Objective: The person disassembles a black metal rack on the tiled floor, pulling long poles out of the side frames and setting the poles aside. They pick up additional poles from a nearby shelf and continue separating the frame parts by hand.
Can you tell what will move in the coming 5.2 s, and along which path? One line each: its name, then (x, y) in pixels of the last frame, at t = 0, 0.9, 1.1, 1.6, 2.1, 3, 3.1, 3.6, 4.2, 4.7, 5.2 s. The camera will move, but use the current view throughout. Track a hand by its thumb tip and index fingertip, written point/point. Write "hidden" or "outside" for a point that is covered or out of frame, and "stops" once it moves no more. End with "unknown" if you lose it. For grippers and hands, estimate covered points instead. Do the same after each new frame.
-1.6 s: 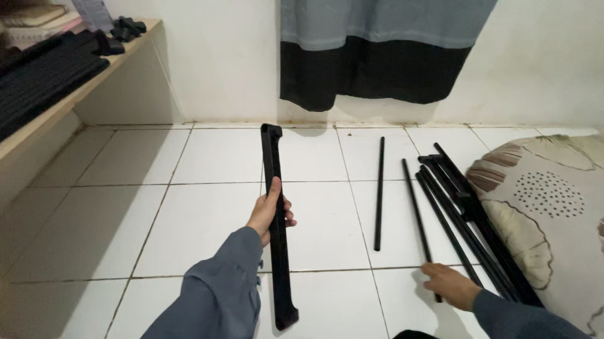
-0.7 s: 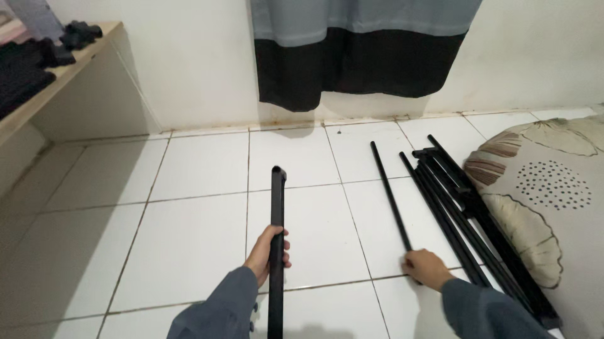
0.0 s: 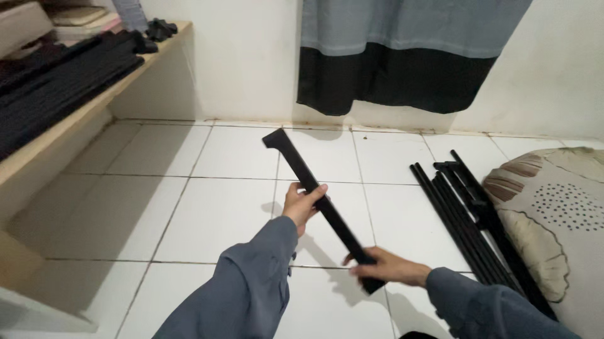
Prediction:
black plastic side frame bar: (324, 207) (351, 263) (349, 260) (405, 264) (460, 244) (357, 250) (354, 240) (347, 230) (361, 254) (333, 251) (309, 251)
black plastic side frame bar: (514, 262) (514, 262) (514, 262) (514, 262) (514, 262) (514, 262) (524, 266) (492, 233) (393, 244) (417, 235) (440, 234)
left hand: (324, 189)/(310, 185) (292, 305)/(304, 260) (292, 298)/(302, 247) (287, 292)/(306, 241) (284, 288)/(301, 252) (368, 251)/(358, 250) (363, 241)/(354, 241) (352, 227)/(341, 237) (374, 271)/(369, 246) (340, 264)/(336, 241) (312, 272)/(309, 249)
right hand: (357, 270)/(352, 260) (399, 290)/(395, 255) (399, 293)/(395, 261) (425, 315)/(438, 312) (465, 281)/(477, 258) (419, 264)/(414, 248) (476, 256)/(490, 240) (478, 259)/(490, 245) (387, 260)/(398, 248) (407, 271)/(410, 247) (456, 272)/(468, 251)

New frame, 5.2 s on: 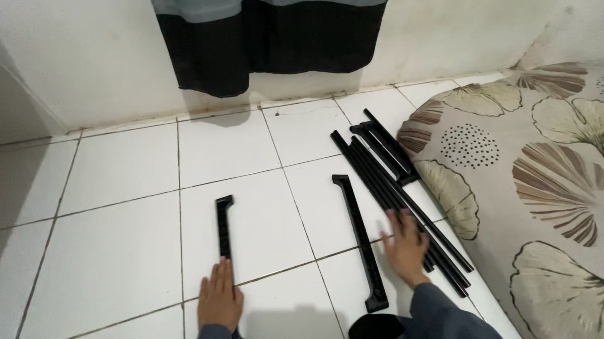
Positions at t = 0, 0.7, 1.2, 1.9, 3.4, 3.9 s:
black plastic side frame bar: (226, 266) (181, 286) (198, 290) (208, 273) (232, 255) (231, 252)
long black metal pole: (379, 200) (379, 200) (377, 199) (376, 203) (253, 171) (327, 148)
left hand: (234, 290)/(224, 263) (221, 308)/(195, 281) (227, 310)/(211, 280) (233, 292)/(218, 268) (263, 315)/(249, 296) (263, 312)/(248, 296)
right hand: (379, 237)/(386, 211) (288, 217)/(288, 192) (405, 254)/(397, 232) (419, 243)/(424, 226) (248, 259)/(251, 257) (247, 268)/(253, 271)

